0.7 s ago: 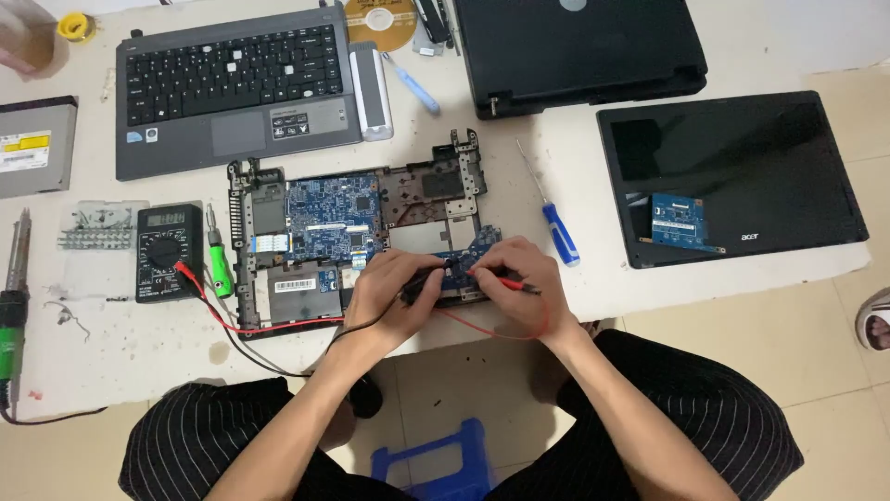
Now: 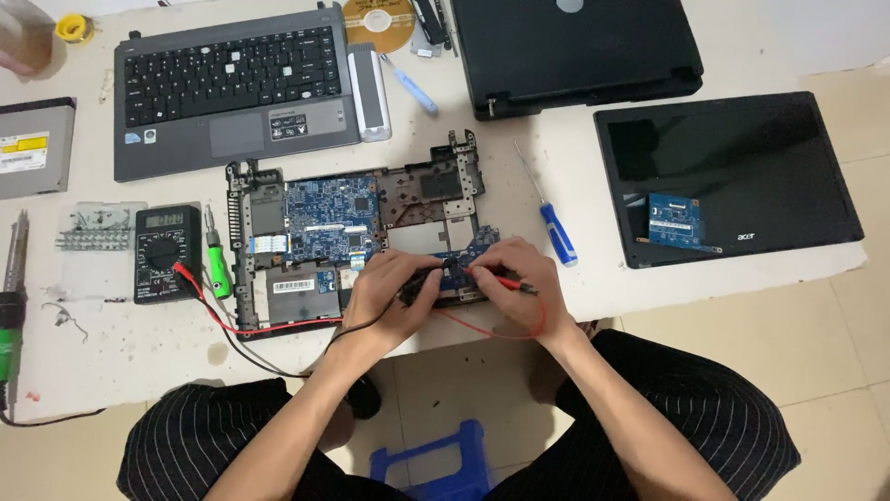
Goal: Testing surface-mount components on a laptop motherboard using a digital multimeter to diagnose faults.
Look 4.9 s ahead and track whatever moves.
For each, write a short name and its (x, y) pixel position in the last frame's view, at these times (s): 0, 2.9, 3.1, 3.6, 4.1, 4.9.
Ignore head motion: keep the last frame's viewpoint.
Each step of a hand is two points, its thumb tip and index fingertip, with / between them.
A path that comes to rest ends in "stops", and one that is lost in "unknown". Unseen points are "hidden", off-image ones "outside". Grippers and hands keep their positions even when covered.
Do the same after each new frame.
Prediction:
red multimeter probe: (510, 284) (506, 317) (508, 304) (493, 301) (500, 192) (478, 182)
black multimeter probe: (419, 280) (436, 258) (438, 257) (427, 266) (375, 196) (399, 197)
right hand: (476, 268)/(473, 267) (467, 268)/(467, 259) (465, 268)/(464, 252) (461, 271)/(457, 261) (467, 188)/(472, 175) (457, 179)/(450, 174)

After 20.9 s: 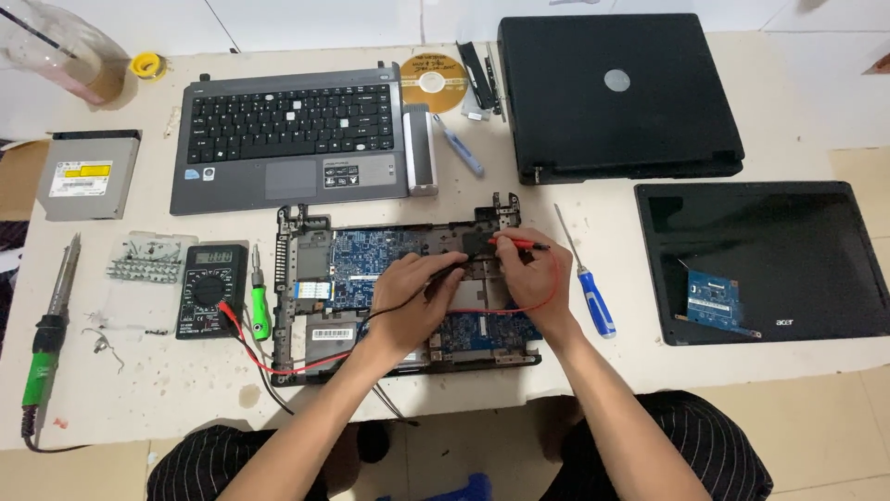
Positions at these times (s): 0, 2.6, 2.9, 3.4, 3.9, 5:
red multimeter probe: (519, 244) hidden (542, 307) (518, 261) stops
black multimeter probe: (444, 270) (412, 291) (420, 273) (441, 271) stops
left hand: (459, 266)/(463, 255) (433, 291)/(444, 278) (435, 271)/(445, 261) (458, 268)/(462, 255) stops

